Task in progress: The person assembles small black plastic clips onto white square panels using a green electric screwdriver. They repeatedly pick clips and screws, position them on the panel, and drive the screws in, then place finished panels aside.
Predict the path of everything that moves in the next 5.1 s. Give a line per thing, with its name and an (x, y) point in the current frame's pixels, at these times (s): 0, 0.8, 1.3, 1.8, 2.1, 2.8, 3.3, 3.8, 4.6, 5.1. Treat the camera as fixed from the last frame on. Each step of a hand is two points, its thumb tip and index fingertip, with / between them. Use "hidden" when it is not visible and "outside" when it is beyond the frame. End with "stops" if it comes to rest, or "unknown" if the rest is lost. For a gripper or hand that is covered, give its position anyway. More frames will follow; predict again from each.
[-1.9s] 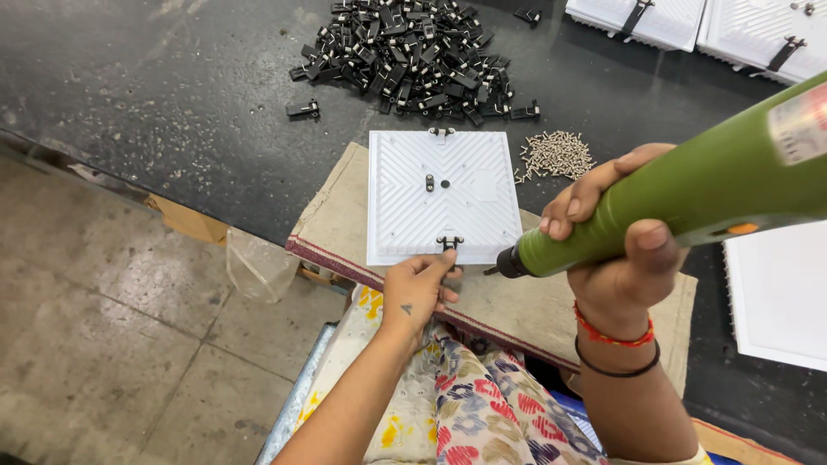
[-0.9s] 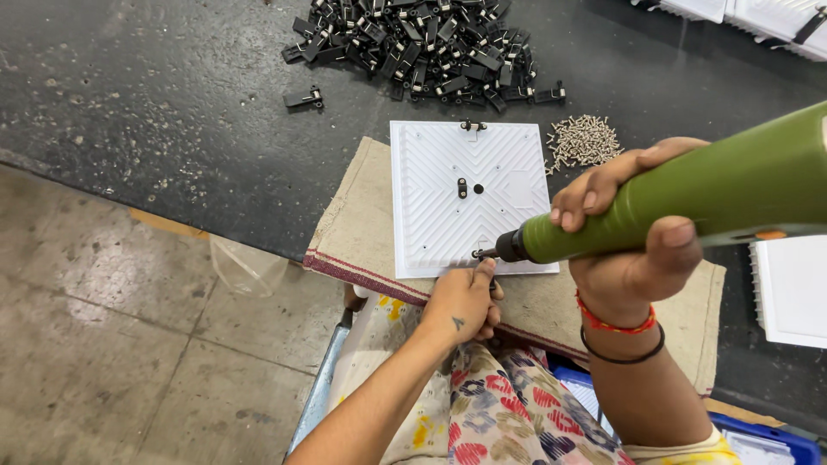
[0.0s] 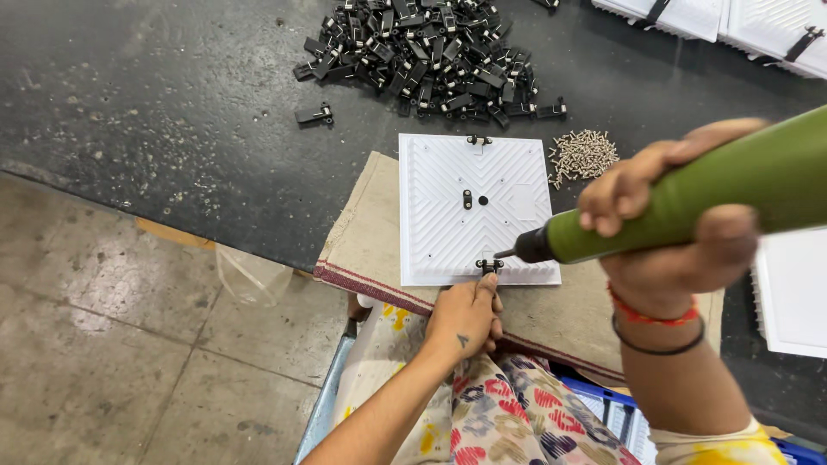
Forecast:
green electric screwdriver: (698, 196) (672, 211) (672, 201) (701, 248) (696, 252) (655, 202) (646, 202) (642, 213) (704, 182) outside
left hand: (492, 274)/(494, 315) (491, 275)/(495, 316) (492, 274)/(495, 315) (490, 276)/(493, 317) (490, 275)/(492, 316) (490, 275)/(495, 315) (491, 274)/(494, 316) (490, 274)/(495, 314) (490, 271)/(494, 312) (514, 289)/(499, 313)
right hand: (738, 211)/(682, 165) (649, 236)/(626, 187) (621, 235)/(600, 185) outside/(766, 163) outside/(742, 186) (776, 260)/(641, 184) (768, 253)/(639, 182) (795, 276)/(610, 193) outside/(667, 171) (797, 262)/(791, 186)

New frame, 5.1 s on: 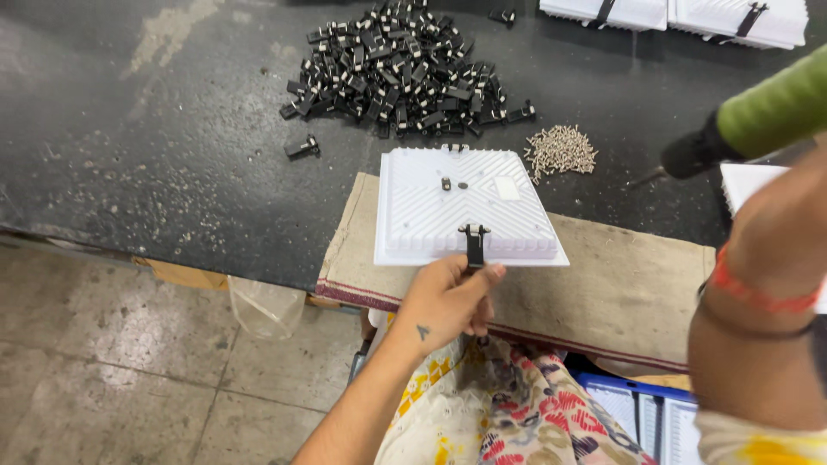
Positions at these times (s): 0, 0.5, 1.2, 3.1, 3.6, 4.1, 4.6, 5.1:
green electric screwdriver: (769, 114) outside stops
white square panel: (465, 207) (472, 205) (464, 361) outside outside outside outside outside
white square panel: (749, 187) (749, 187) (749, 187) (749, 187) (749, 187) (749, 187) (749, 187) outside
black plastic clip: (474, 245) (489, 235) (567, 402) outside outside outside outside outside
left hand: (498, 268)/(490, 293) (496, 310)/(465, 313) (463, 398)/(454, 403) outside outside outside (483, 226)/(506, 190) (502, 252)/(502, 229)
right hand: (730, 195)/(719, 130) (528, 245)/(516, 210) (555, 438)/(535, 354) unknown

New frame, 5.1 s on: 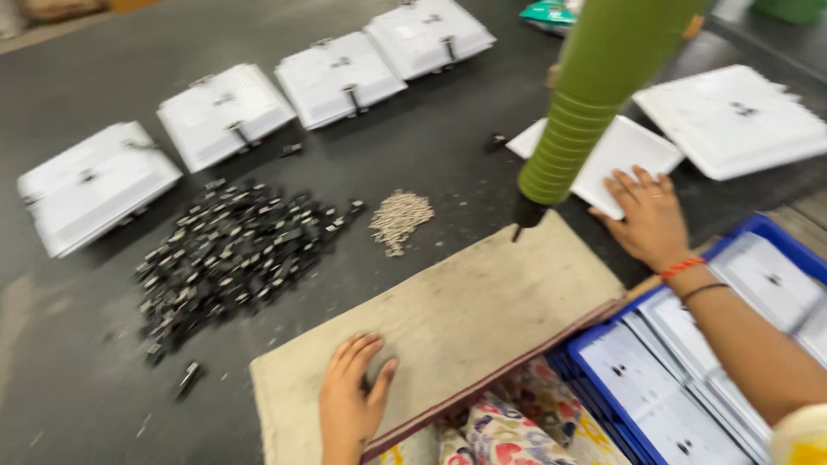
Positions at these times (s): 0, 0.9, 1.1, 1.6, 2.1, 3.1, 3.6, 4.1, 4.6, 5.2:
green electric screwdriver: (597, 84) (597, 84) (597, 84) (597, 84) (597, 84) (597, 84) (537, 150) (418, 242) (411, 253) (403, 260)
white square panel: (601, 161) (630, 126) (615, 172) (392, 351) (377, 355) (356, 348) (357, 331) stops
left hand: (392, 364)/(379, 345) (396, 379)/(383, 362) (390, 375)/(376, 356) (325, 393)/(290, 385) (361, 388)/(317, 376) (408, 398)/(367, 361) (394, 390)/(360, 351) (390, 390)/(356, 355) stops
right hand: (593, 212)/(607, 179) (538, 197)/(534, 186) (550, 207)/(539, 200) (466, 283)/(452, 286) (431, 302)/(422, 294) (422, 349)/(414, 337) (527, 153)/(519, 141) (391, 300)/(391, 263) (376, 313)/(381, 284) (370, 321)/(376, 292)

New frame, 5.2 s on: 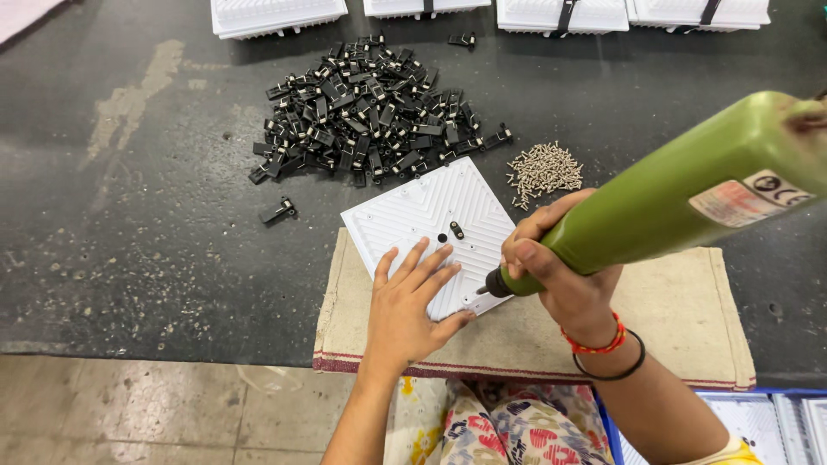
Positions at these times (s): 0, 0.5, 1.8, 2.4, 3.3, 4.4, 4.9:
green electric screwdriver: (659, 204) (631, 219) outside stops
black plastic clip: (278, 212) (278, 212) (278, 212) (308, 238) (508, 333) (509, 335) (501, 369)
left hand: (472, 317)/(457, 269) (471, 317)/(454, 269) (362, 254)/(362, 234) (320, 256)/(318, 247) (495, 340)/(492, 330) (484, 333)/(495, 343) (496, 380)/(490, 373)
right hand: (522, 244)/(550, 220) (501, 257)/(530, 231) (639, 267)/(636, 265) (577, 291)/(574, 290) (524, 343)/(523, 330) (524, 344)/(521, 344) (511, 372)/(515, 374)

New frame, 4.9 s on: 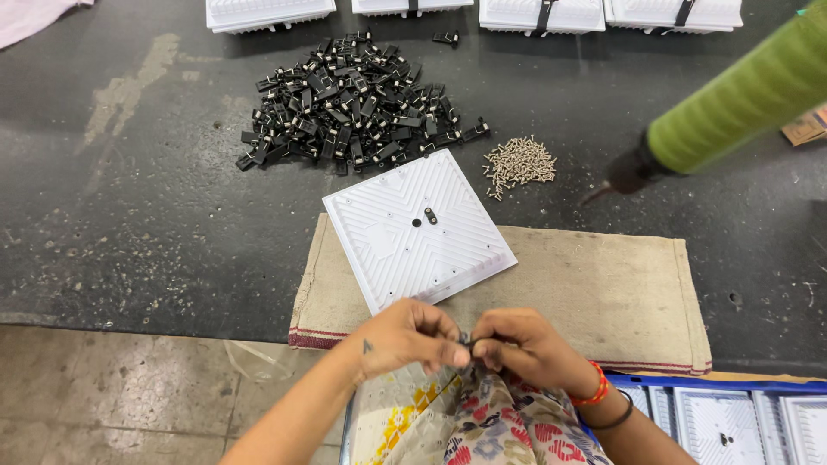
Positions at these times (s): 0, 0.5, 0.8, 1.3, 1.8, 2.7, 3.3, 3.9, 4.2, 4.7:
black plastic clip: (465, 344) (451, 281) (450, 282) (451, 285) (452, 286) (452, 286) (454, 291) (452, 271) stops
left hand: (460, 354)/(457, 349) (447, 283)/(427, 265) (443, 279)/(430, 256) (439, 273)/(444, 262) (442, 277)/(444, 266) (446, 262)/(449, 259) (445, 268)/(445, 261) (455, 270)/(442, 272) stops
right hand: (476, 348)/(481, 350) (443, 299)/(467, 301) (444, 310)/(469, 313) (450, 314)/(447, 294) (448, 317)/(446, 294) (434, 367)/(424, 318) (443, 318)/(450, 290) (508, 195)/(502, 188) (510, 197)/(507, 191) (509, 204)/(509, 196)

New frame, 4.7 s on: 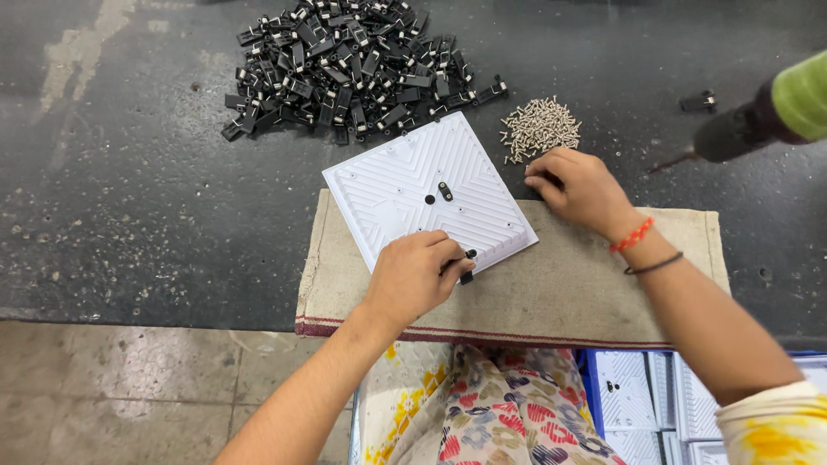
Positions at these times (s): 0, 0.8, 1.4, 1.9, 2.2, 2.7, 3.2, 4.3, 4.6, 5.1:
green electric screwdriver: (782, 111) (782, 111) (707, 164) (686, 168) (675, 170) (662, 167) (669, 124) (798, 172) (798, 172) (767, 170)
left hand: (469, 264)/(456, 263) (468, 265)/(453, 264) (468, 265)/(454, 263) (468, 264)/(454, 264) (468, 264)/(453, 264) (469, 262)/(454, 262) (469, 261)/(455, 261) (509, 149)/(511, 154) (509, 147)/(511, 149) (457, 262)/(458, 252)
right hand: (527, 184)/(528, 176) (534, 281)/(533, 262) (636, 159)/(679, 133) (567, 179)/(599, 160) (555, 180)/(589, 157) (515, 197)/(552, 177) (535, 180)/(572, 154) (726, 180)/(776, 161) (720, 189)/(766, 172) (649, 206)/(694, 189)

